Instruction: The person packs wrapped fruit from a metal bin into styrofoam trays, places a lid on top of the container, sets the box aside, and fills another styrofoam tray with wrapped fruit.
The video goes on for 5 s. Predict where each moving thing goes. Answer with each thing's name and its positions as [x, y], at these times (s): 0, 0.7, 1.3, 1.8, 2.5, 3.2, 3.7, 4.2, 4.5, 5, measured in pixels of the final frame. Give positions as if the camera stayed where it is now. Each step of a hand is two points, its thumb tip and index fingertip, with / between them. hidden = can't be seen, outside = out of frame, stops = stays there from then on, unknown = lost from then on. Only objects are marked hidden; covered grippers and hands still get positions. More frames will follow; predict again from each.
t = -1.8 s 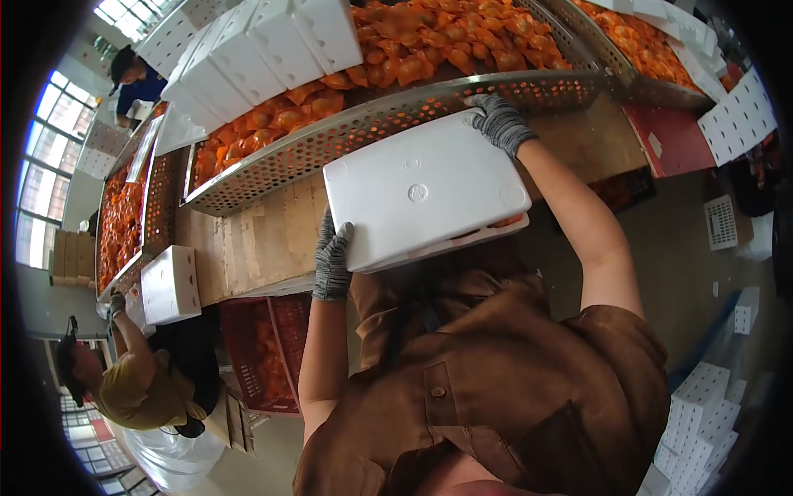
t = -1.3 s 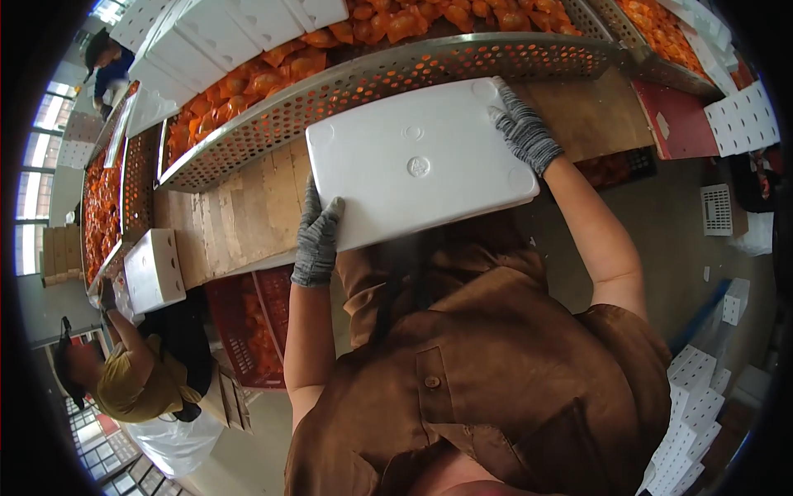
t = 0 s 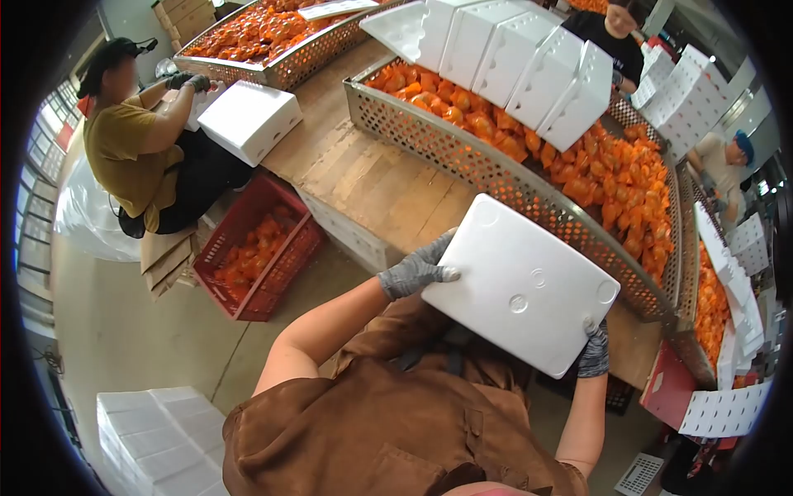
white styrofoam lid: [523, 285] [416, 220] [364, 189] [348, 166] stops
white styrofoam tray: [580, 102] [580, 102] [580, 102] [575, 92] [635, 144] [507, 267] [502, 304] stops
orange wrapped fruit: hidden hidden hidden hidden hidden hidden hidden hidden [494, 115] [477, 174]
orange wrapped fruit: hidden hidden hidden hidden hidden hidden hidden hidden [517, 148] [561, 226]
left hand: [462, 276]/[468, 231] [320, 177]/[341, 174] [339, 204]/[313, 201] [324, 177]/[295, 189] [325, 174]/[296, 189] [461, 141]/[467, 119] [479, 138]/[491, 126] [479, 139]/[482, 118] [490, 121]/[486, 100] [488, 180]/[485, 165]
right hand: [586, 320]/[586, 298] [506, 256]/[508, 232] [443, 228]/[432, 201] [580, 113]/[591, 83] [663, 175]/[674, 177] [581, 277]/[580, 267] [565, 182]/[568, 172] [502, 163]/[514, 142] [511, 161]/[527, 137] [557, 229]/[575, 206]

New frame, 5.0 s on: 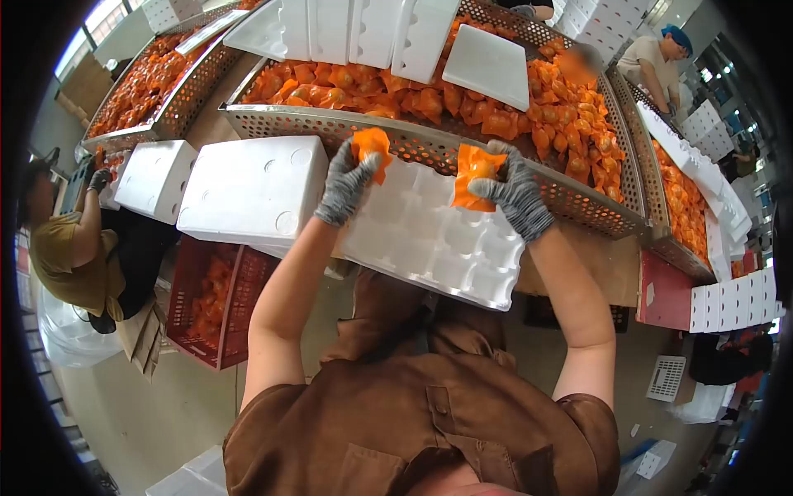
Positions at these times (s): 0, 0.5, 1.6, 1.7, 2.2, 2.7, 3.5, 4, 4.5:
orange wrapped fruit: [370, 151] [425, 187] [434, 211] [435, 211] [435, 211] [425, 206] stops
orange wrapped fruit: [477, 176] [470, 208] [454, 223] [453, 222] [450, 224] [460, 222] stops
orange wrapped fruit: hidden hidden hidden hidden hidden hidden hidden [288, 78] [500, 203]
orange wrapped fruit: hidden hidden hidden hidden hidden hidden hidden [476, 105] [539, 238]
left hand: [377, 156]/[374, 140] [427, 203]/[420, 174] [420, 206]/[441, 196] [420, 208]/[439, 197] [425, 214]/[438, 205] [323, 97]/[306, 85] [329, 108]/[308, 87] [295, 63]/[288, 63] [501, 222]/[511, 194]
right hand: [471, 183]/[488, 149] [465, 223]/[471, 194] [452, 214]/[460, 217] [453, 213]/[460, 219] [451, 224]/[456, 220] [442, 115]/[448, 103] [418, 131]/[419, 105] [465, 121]/[478, 93] [540, 257]/[553, 231]

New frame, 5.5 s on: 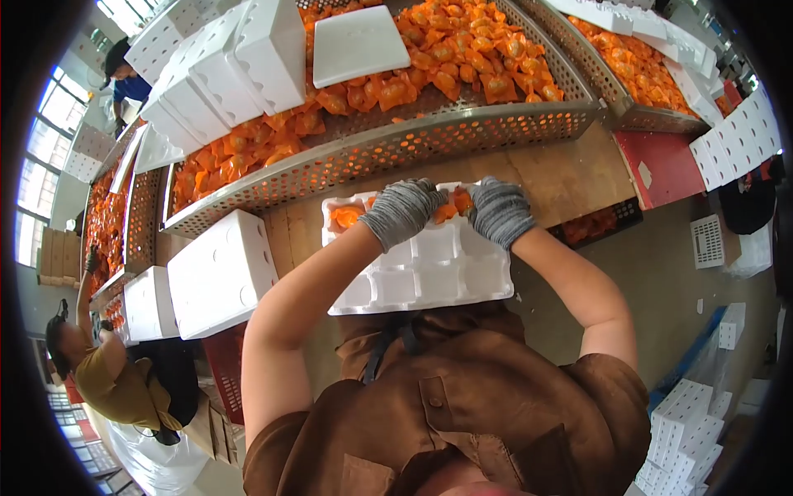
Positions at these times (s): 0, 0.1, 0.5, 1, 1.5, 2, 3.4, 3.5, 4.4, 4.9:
orange wrapped fruit: hidden hidden hidden hidden hidden [255, 179] [354, 259] [358, 257] hidden hidden
orange wrapped fruit: hidden hidden hidden hidden hidden [392, 94] [424, 238] [419, 237] [363, 261] [368, 259]
orange wrapped fruit: hidden hidden hidden hidden hidden [423, 86] [457, 230] [453, 229] [437, 244] [450, 233]
left hand: [431, 210]/[437, 203] [430, 210]/[439, 204] [427, 217]/[440, 203] [272, 152]/[262, 150] [285, 147]/[276, 138] [249, 174]/[265, 160] [350, 256]/[351, 250] [352, 257]/[352, 254] [377, 286]/[376, 253] [380, 282]/[376, 242]
right hand: [469, 209]/[477, 196] [474, 213]/[483, 206] [464, 200]/[472, 192] [420, 126]/[415, 107] [441, 128]/[430, 111] [417, 80]/[433, 64] [455, 244]/[458, 212] [453, 243]/[449, 212] [439, 272]/[439, 222] [450, 255]/[457, 214]

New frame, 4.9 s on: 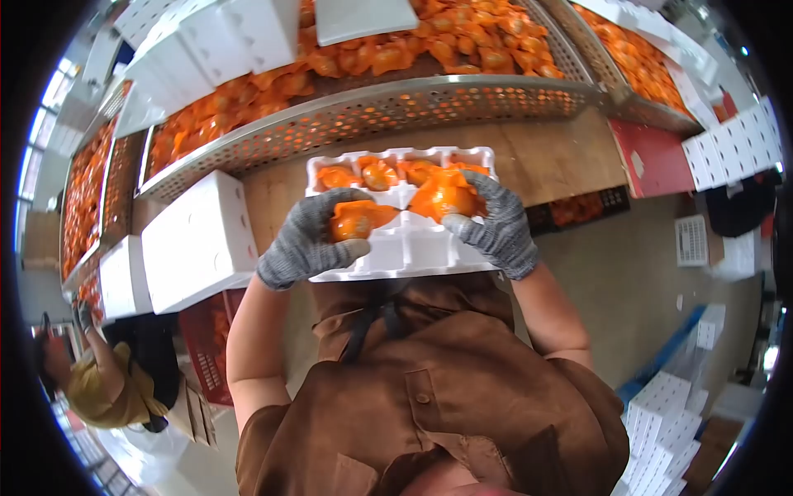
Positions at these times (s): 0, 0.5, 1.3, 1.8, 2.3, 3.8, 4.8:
orange wrapped fruit: [356, 221] [384, 205] [392, 217] [386, 211] [377, 212] stops
orange wrapped fruit: [446, 196] [437, 192] [420, 209] stops
orange wrapped fruit: hidden hidden hidden hidden hidden [494, 205] [465, 202]
orange wrapped fruit: hidden hidden hidden hidden hidden [286, 230] [338, 261]
left hand: [368, 245]/[366, 200] [380, 225]/[392, 189] [384, 217]/[395, 204] [375, 221]/[391, 199] [231, 115]/[210, 109] [278, 245]/[281, 208] [320, 262]/[344, 248]
right hand: [446, 220]/[454, 177] [442, 212]/[446, 177] [424, 214]/[427, 205] [423, 220]/[423, 202] [353, 90]/[347, 82] [488, 222]/[499, 182] [472, 212]/[468, 190]

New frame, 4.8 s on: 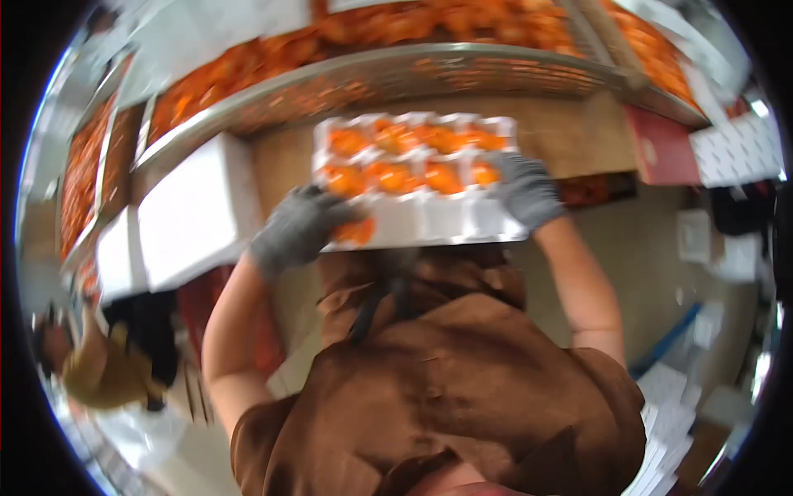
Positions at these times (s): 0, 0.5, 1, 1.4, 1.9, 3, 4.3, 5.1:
orange wrapped fruit: hidden hidden hidden hidden hidden [221, 65] [410, 219] [412, 220]
orange wrapped fruit: hidden hidden hidden hidden hidden [438, 103] [446, 212] [453, 213]
left hand: [333, 228]/[360, 213] [355, 233]/[365, 228] [276, 95]/[273, 79] [251, 90]/[251, 80] [238, 90]/[225, 86] [207, 65]/[212, 56] [395, 215]/[413, 210] [390, 228]/[411, 202]
right hand: [492, 184]/[489, 162] [483, 167]/[483, 166] [465, 118]/[471, 111] [308, 72]/[321, 67] [305, 71]/[312, 60] [442, 116]/[442, 93] [460, 220]/[458, 201] [429, 44]/[431, 35]

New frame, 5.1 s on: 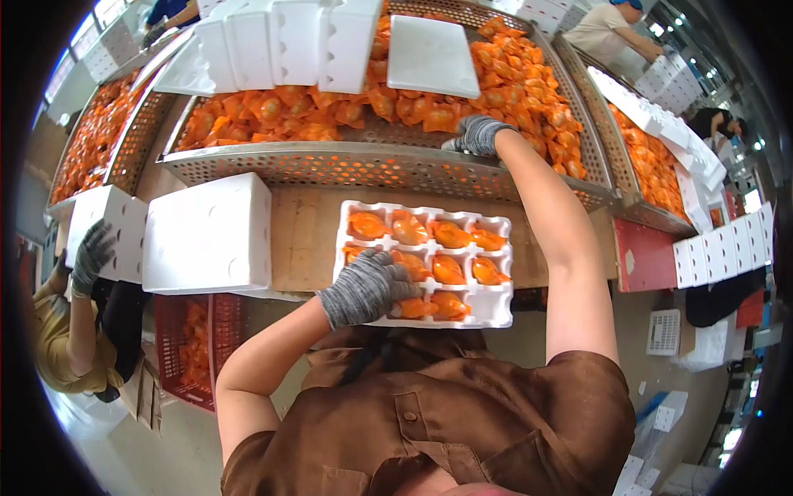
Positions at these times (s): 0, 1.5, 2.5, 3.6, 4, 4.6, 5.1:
white styrofoam lid: [431, 56] [438, 57] [433, 145] [419, 280] [438, 266] [425, 265] [426, 261]
left hand: [394, 310]/[417, 291] [430, 108]/[442, 71] [229, 188]/[286, 138] [308, 285]/[303, 234] [353, 260]/[354, 217] [359, 251]/[340, 209] [359, 236]/[336, 206]
right hand: [460, 148]/[462, 138] [492, 316]/[491, 296] [491, 312]/[491, 291] [501, 295]/[499, 296] [514, 277]/[527, 250] [502, 275]/[519, 252] [503, 275]/[518, 255]

